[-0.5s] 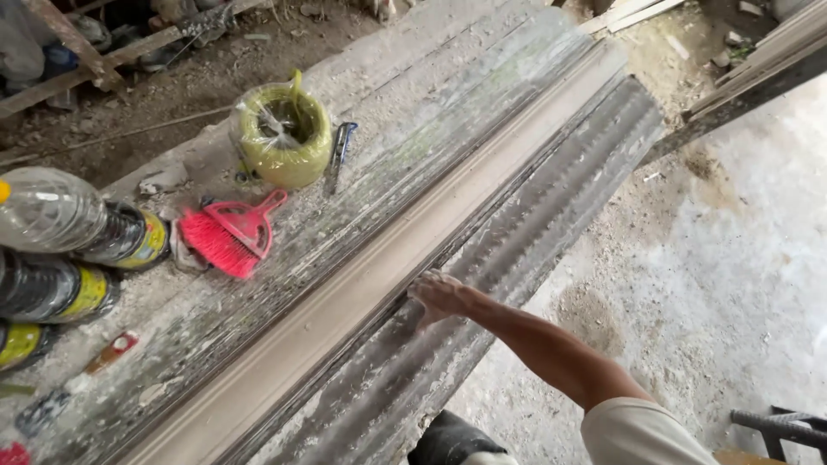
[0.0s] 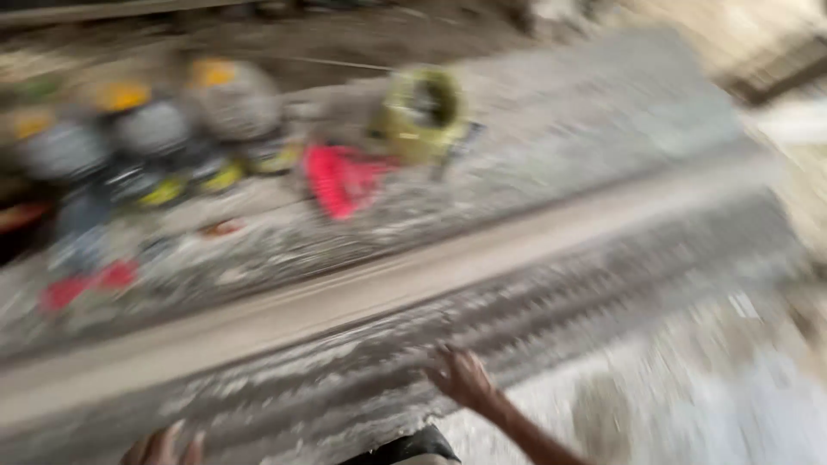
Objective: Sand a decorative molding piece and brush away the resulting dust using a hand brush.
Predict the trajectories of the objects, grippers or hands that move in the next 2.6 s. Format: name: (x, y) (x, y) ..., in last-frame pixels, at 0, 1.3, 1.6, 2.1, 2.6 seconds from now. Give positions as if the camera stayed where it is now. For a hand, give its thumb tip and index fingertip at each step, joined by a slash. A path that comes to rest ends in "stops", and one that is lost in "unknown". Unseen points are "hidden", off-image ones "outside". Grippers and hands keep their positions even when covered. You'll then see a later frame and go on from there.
long gray ridged casting mold: (439, 349) outside outside outside outside
left hand: (196, 448)/(182, 446) outside outside outside outside
right hand: (426, 366)/(429, 355) outside outside outside outside

